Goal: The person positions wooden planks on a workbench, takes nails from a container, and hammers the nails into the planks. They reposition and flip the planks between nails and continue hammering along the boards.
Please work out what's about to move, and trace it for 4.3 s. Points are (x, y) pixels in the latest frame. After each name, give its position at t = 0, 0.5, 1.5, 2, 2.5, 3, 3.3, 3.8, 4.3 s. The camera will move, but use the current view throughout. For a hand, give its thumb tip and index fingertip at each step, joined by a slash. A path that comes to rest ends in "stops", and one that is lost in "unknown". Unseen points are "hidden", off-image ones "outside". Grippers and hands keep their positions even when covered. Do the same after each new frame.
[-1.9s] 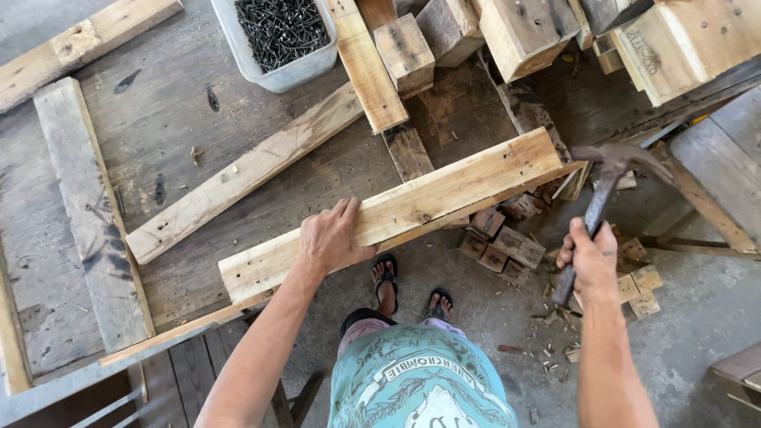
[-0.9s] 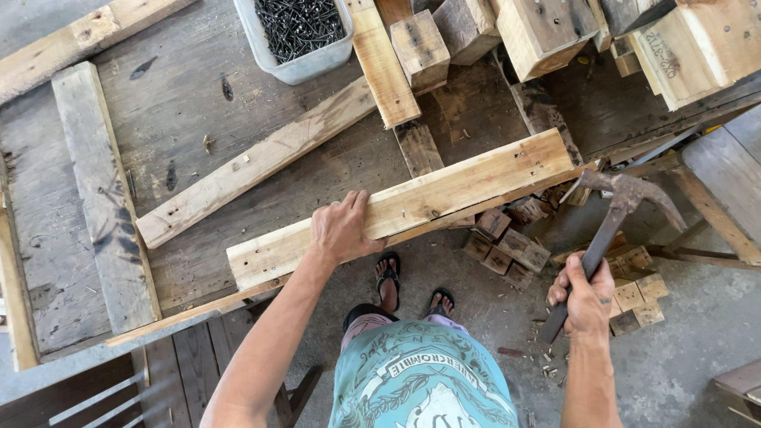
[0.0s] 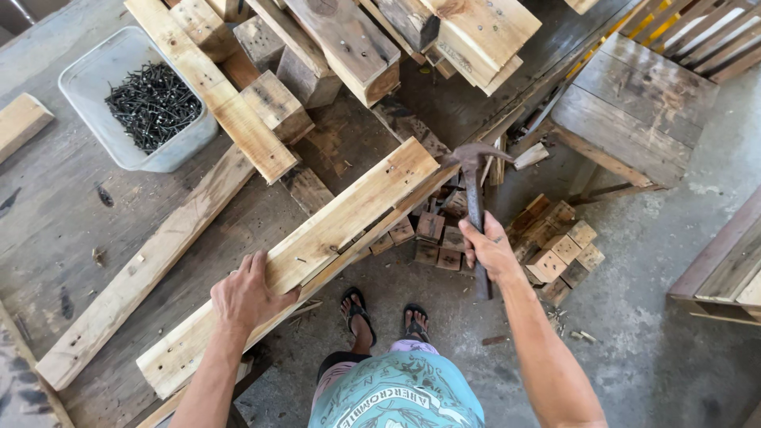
claw hammer: (474, 196) (490, 190) (476, 216) (420, 224) (460, 233) (484, 244) (405, 239) (386, 244) (475, 214)
pale wooden plank with attached blocks: (295, 262) (305, 251) (301, 251) (298, 250) (285, 258) (279, 262) (272, 266) stops
left hand: (300, 293)/(260, 251) (302, 287)/(265, 250) (311, 284)/(267, 248) (313, 277)/(268, 242) (313, 274)/(273, 238) (319, 277)/(275, 236) (317, 272)/(277, 237) (316, 274)/(278, 237) (317, 274)/(282, 241)
right hand: (463, 221)/(468, 225) (474, 217)/(480, 222) (468, 264)/(469, 261) (426, 279)/(428, 265) (388, 275)/(393, 263) (479, 221)/(475, 200) (414, 280)/(422, 273) (392, 283)/(402, 273) (443, 225)/(448, 214)

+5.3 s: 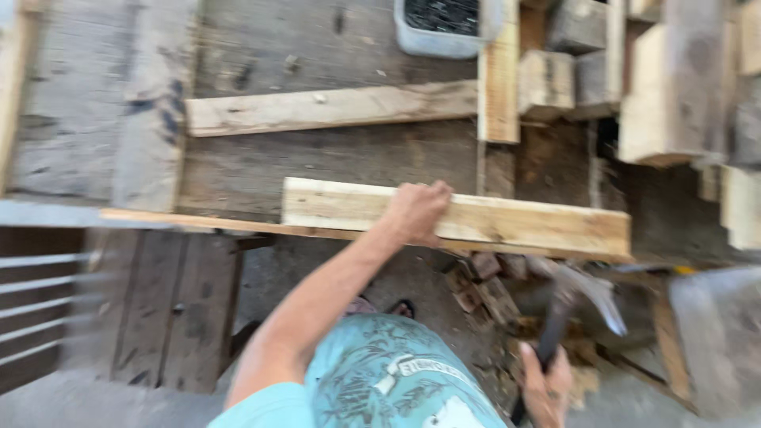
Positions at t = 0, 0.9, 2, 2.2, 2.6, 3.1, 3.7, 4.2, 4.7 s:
claw hammer: (559, 315) (568, 365) (526, 348) (530, 337) (536, 291) (547, 252) (751, 338) (657, 305) (593, 299)
pale wooden plank with attached blocks: (457, 219) (471, 214) (471, 214) (471, 214) (471, 214) (471, 214) (457, 211) stops
dark metal nail: hidden hidden (377, 317) (383, 279) (446, 198) (452, 207) (456, 210) (456, 210) hidden
left hand: (435, 243)/(440, 199) (401, 350)/(409, 322) (390, 323)/(387, 313) (396, 283)/(396, 277) (452, 206)/(454, 195) (454, 214)/(455, 206) (406, 242)/(414, 192) (408, 237)/(416, 190) (401, 234)/(413, 194)
right hand: (524, 348)/(531, 351) (523, 389)/(526, 393) (487, 375)/(494, 377) (490, 367)/(497, 368) (494, 331)/(501, 330) (503, 302)/(521, 298) (671, 363)/(672, 341) (697, 340)/(700, 309) (631, 295)/(633, 276)

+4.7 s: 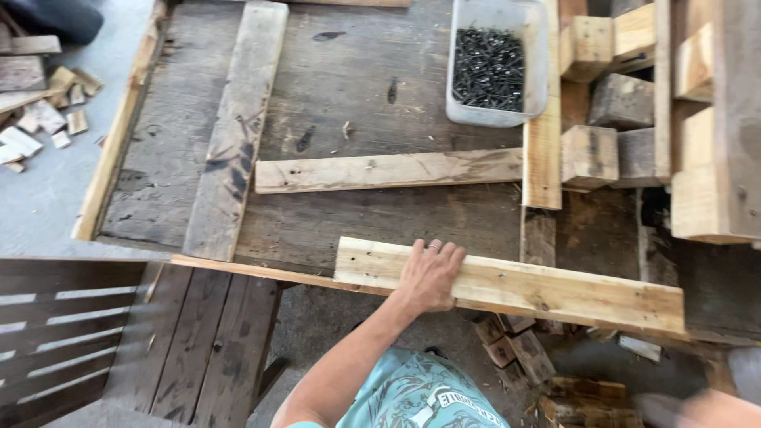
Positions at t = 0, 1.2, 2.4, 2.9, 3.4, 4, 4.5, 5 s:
claw hammer: (660, 410) (540, 341) hidden (592, 312) (613, 257) stops
pale wooden plank with attached blocks: (505, 287) (494, 282) (466, 283) (530, 272) (619, 256) outside outside outside
left hand: (443, 295)/(456, 256) (446, 296)/(462, 258) (407, 269)/(419, 245) unknown
right hand: (696, 395)/(697, 372) (515, 376)/(526, 377) unknown

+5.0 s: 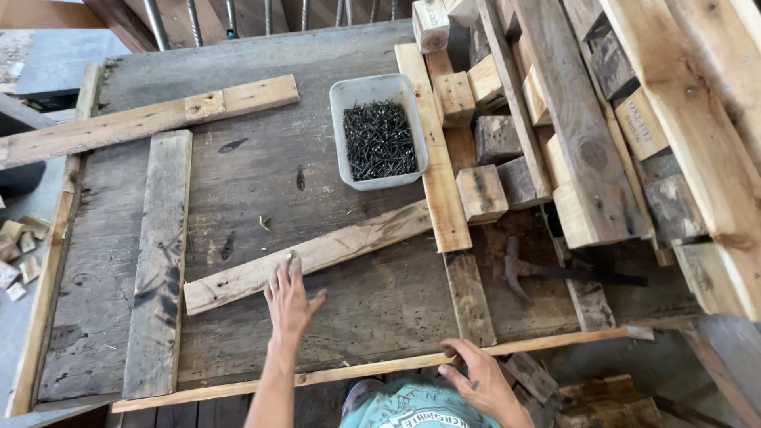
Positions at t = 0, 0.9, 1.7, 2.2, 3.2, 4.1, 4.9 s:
claw hammer: (553, 272) (553, 272) (553, 272) (553, 272) (553, 272) (553, 272) (430, 403)
wooden plank with dark streaks: (309, 257) (240, 277) (264, 261) (266, 259) (234, 302) (271, 325) (268, 278)
left hand: (325, 294)/(297, 255) (228, 308)/(216, 265) (255, 270)/(242, 266) (283, 276)/(245, 238) (261, 312)/(239, 272) (270, 341)/(267, 327) (281, 269)/(265, 273)
right hand: (443, 371)/(445, 344) (410, 384)/(417, 360) (393, 384)/(402, 363) (396, 395)/(409, 375) (469, 378)/(475, 369) (497, 261)/(519, 257) (422, 425)/(426, 395)

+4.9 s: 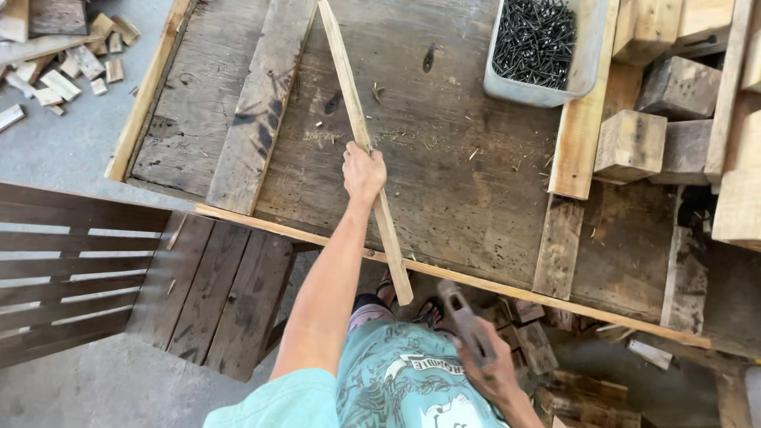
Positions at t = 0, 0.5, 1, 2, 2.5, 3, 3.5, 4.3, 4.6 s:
claw hammer: (467, 327) (440, 326) (421, 316) (471, 311) (536, 379) (568, 406) (512, 385) (510, 394) (518, 404)
wooden plank with dark streaks: (365, 149) (362, 154) (363, 155) (364, 167) (381, 184) (413, 234) (424, 250) (426, 250) (419, 240)
left hand: (377, 147)/(358, 144) (374, 148)/(356, 146) (374, 149)/(356, 146) (368, 152)/(358, 151) (401, 249)/(428, 209) (480, 280)/(479, 263) (477, 291)/(477, 275) (475, 285)/(470, 268) (479, 286)/(474, 260)
right hand: (459, 340)/(471, 318) (425, 319)/(426, 307) (420, 321)/(427, 306) (452, 309)/(461, 293) (525, 379)/(519, 365) (559, 403)/(564, 383) (528, 379)/(529, 367) (532, 382)/(530, 371) (519, 395)/(522, 383)

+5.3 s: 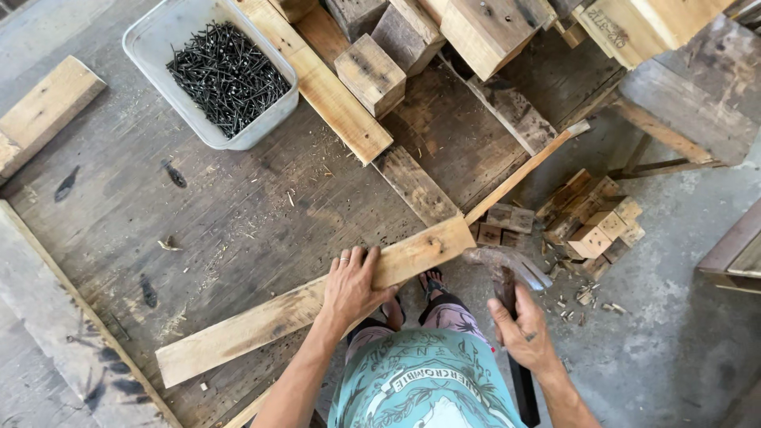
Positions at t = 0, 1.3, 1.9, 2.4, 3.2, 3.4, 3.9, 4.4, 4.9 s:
claw hammer: (509, 303) (502, 263) (527, 265) (473, 247) (501, 261) (458, 217) (471, 206) (507, 234) (493, 237)
wooden plank with dark streaks: (319, 301) (318, 307) (311, 296) (309, 296) stops
left hand: (396, 293)/(378, 248) (410, 304)/(394, 254) (397, 277)/(372, 230) (391, 262)/(375, 225) (386, 264)/(366, 214) (387, 260)/(365, 210) stops
right hand: (494, 303)/(498, 298) (480, 261)/(491, 253) (503, 266)/(508, 262) (454, 240)/(466, 225) (473, 260)/(472, 245) (454, 227)/(456, 208) (459, 220)/(467, 203) (481, 240)/(486, 232) (484, 217)/(480, 229)

